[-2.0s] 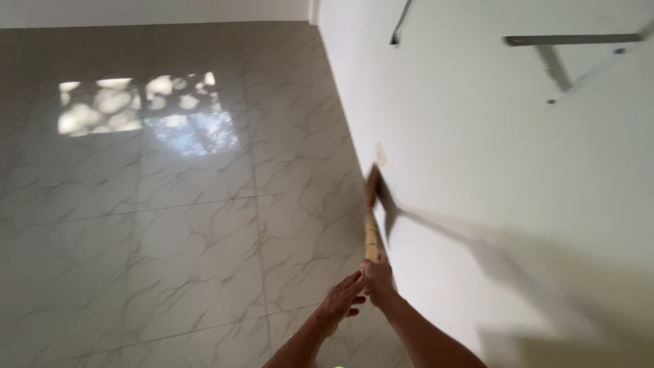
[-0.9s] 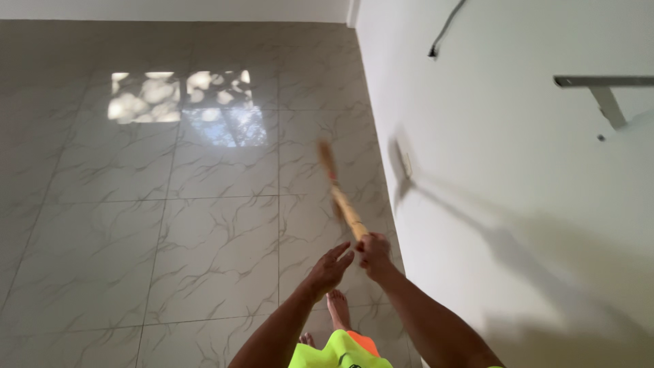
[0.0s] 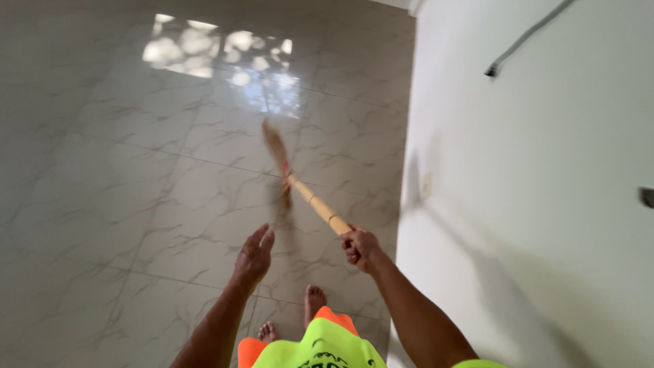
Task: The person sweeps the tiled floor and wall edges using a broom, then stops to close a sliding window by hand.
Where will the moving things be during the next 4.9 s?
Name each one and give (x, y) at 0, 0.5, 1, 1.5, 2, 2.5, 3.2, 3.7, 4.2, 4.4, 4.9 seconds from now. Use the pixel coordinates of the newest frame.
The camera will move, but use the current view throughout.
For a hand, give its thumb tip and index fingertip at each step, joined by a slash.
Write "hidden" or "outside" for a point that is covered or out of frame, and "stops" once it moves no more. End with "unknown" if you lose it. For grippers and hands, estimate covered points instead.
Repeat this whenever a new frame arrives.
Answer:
straw broom with bamboo handle: (294, 182) (397, 224) (236, 201) (369, 205) (241, 217) (349, 181) (239, 205) (340, 198) (306, 231) (263, 195) (344, 187)
left hand: (271, 234)/(266, 225) (278, 238)/(273, 227) (234, 257)/(211, 235) (230, 267)/(204, 234) (225, 278)/(202, 246) (227, 270)/(203, 237) (227, 280)/(201, 249) (224, 274)/(199, 243) (229, 277)/(207, 243) (219, 272)/(198, 238) (219, 269)/(203, 234)
right hand: (342, 238)/(339, 230) (383, 257)/(387, 258) (305, 242)/(302, 233) (374, 233)/(379, 233) (306, 241)/(311, 244) (369, 220)/(372, 218) (308, 239)/(305, 233) (369, 244)/(372, 247) (311, 265)/(313, 267) (297, 241)/(301, 244) (364, 246)/(368, 233)

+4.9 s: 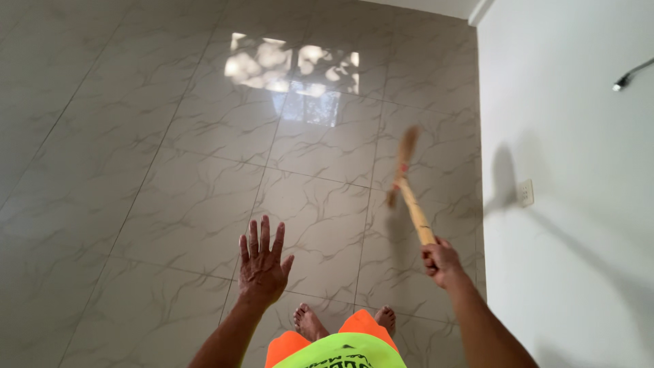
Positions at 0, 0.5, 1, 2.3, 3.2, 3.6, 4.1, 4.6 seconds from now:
straw broom with bamboo handle: (405, 188) (378, 232) (360, 179) (421, 179) (378, 189) (494, 203) (433, 197) (514, 209)
left hand: (292, 258)/(280, 223) (303, 261)/(294, 224) (327, 254)/(323, 216) (370, 262)/(365, 223) (393, 241)/(393, 205) (408, 237)/(411, 202) (409, 228)/(411, 196) (405, 224)/(404, 191)
right hand: (424, 248)/(426, 236) (373, 271)/(376, 270) (402, 253)/(400, 238) (462, 254)/(458, 239) (430, 264)/(425, 249) (508, 281)/(514, 271) (470, 257)/(473, 249) (500, 264)/(510, 255)

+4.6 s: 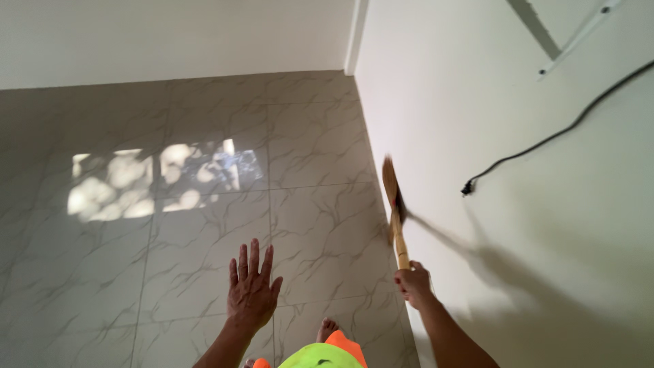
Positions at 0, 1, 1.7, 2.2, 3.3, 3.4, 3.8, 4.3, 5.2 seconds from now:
straw broom with bamboo handle: (395, 219) (350, 172) (221, 216) (315, 160) (297, 144) (323, 146) (346, 155) (271, 159) (281, 179)
left hand: (280, 279)/(269, 246) (269, 234)/(259, 202) (211, 217)/(203, 186) (233, 210)/(229, 180) (249, 197)/(238, 170) (252, 197)/(241, 170) (258, 193)/(243, 168) (261, 191)/(243, 169) (263, 185)/(249, 162)
right hand: (396, 276)/(406, 262) (372, 215)/(373, 212) (269, 231)/(273, 234) (347, 207)/(350, 200) (357, 162)/(354, 172) (365, 167)/(364, 174) (347, 187)/(347, 196) (323, 175)/(322, 186) (320, 188)/(315, 195)

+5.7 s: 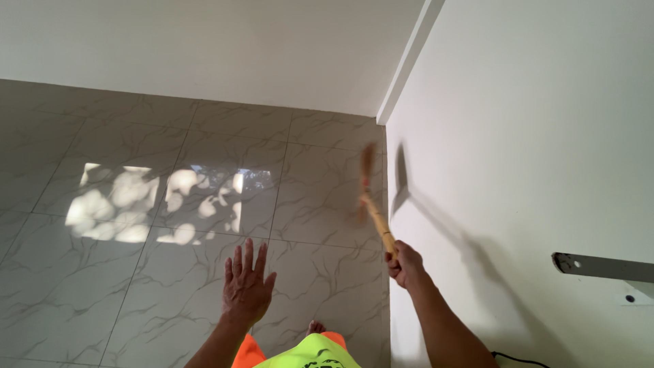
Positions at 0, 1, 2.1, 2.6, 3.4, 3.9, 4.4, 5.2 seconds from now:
straw broom with bamboo handle: (369, 203) (289, 190) (282, 224) (372, 196) (309, 178) (352, 214) (264, 206) (352, 206)
left hand: (274, 276)/(262, 244) (256, 259)/(244, 231) (248, 248)/(236, 222) (253, 246)/(241, 219) (249, 239)/(237, 213) (242, 238)/(228, 212) (239, 236)/(226, 210) (243, 224)/(234, 199)
right hand: (395, 243)/(388, 248) (339, 236)/(338, 235) (333, 245)/(330, 244) (381, 226)/(380, 225) (362, 215)/(359, 211) (364, 231)/(365, 234) (317, 224)/(314, 226) (364, 224)/(365, 227)

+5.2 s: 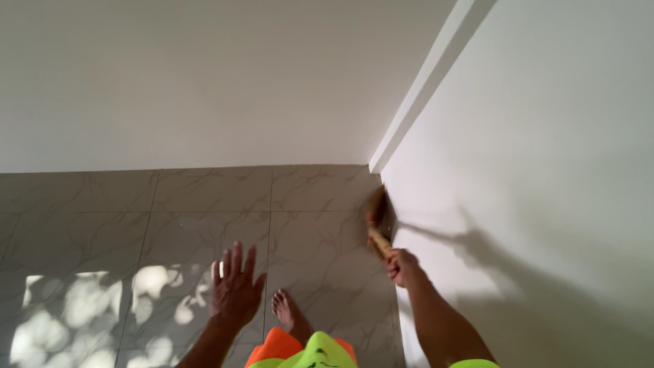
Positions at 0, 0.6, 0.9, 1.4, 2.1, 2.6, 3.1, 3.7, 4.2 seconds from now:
straw broom with bamboo handle: (375, 234) (325, 222) (393, 223) (365, 223) (375, 226) (359, 221) (388, 228) (385, 224) (368, 216)
left hand: (264, 278)/(252, 249) (286, 263)/(276, 233) (278, 266)/(268, 237) (287, 256)/(273, 227) (285, 261)/(273, 232) (290, 258)/(277, 229) (289, 257)/(277, 230) (289, 252)/(277, 225) (293, 250)/(281, 224)
right hand: (390, 253)/(392, 255) (391, 269)/(383, 261) (400, 244)/(401, 248) (401, 262)/(398, 268) (394, 268)/(393, 272) (388, 252)/(382, 258) (392, 257)/(386, 258) (384, 238)/(376, 241) (387, 252)/(378, 257)

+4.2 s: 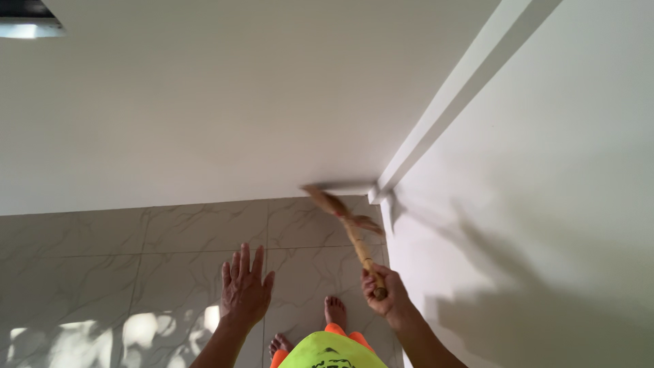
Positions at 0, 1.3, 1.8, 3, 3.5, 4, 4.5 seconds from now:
straw broom with bamboo handle: (350, 228) (339, 226) (253, 236) (183, 231) (231, 255) (107, 275) (139, 286)
left hand: (272, 274)/(258, 247) (252, 290)/(228, 257) (200, 309)/(167, 281) (143, 326)/(108, 308) (99, 346)/(69, 323) (65, 359)/(26, 343) outside
right hand: (372, 264)/(363, 270) (348, 238)/(348, 241) (299, 256)/(303, 260) (245, 253)/(247, 249) (243, 272)/(246, 276) (173, 281)/(181, 268) (166, 286)/(170, 288)

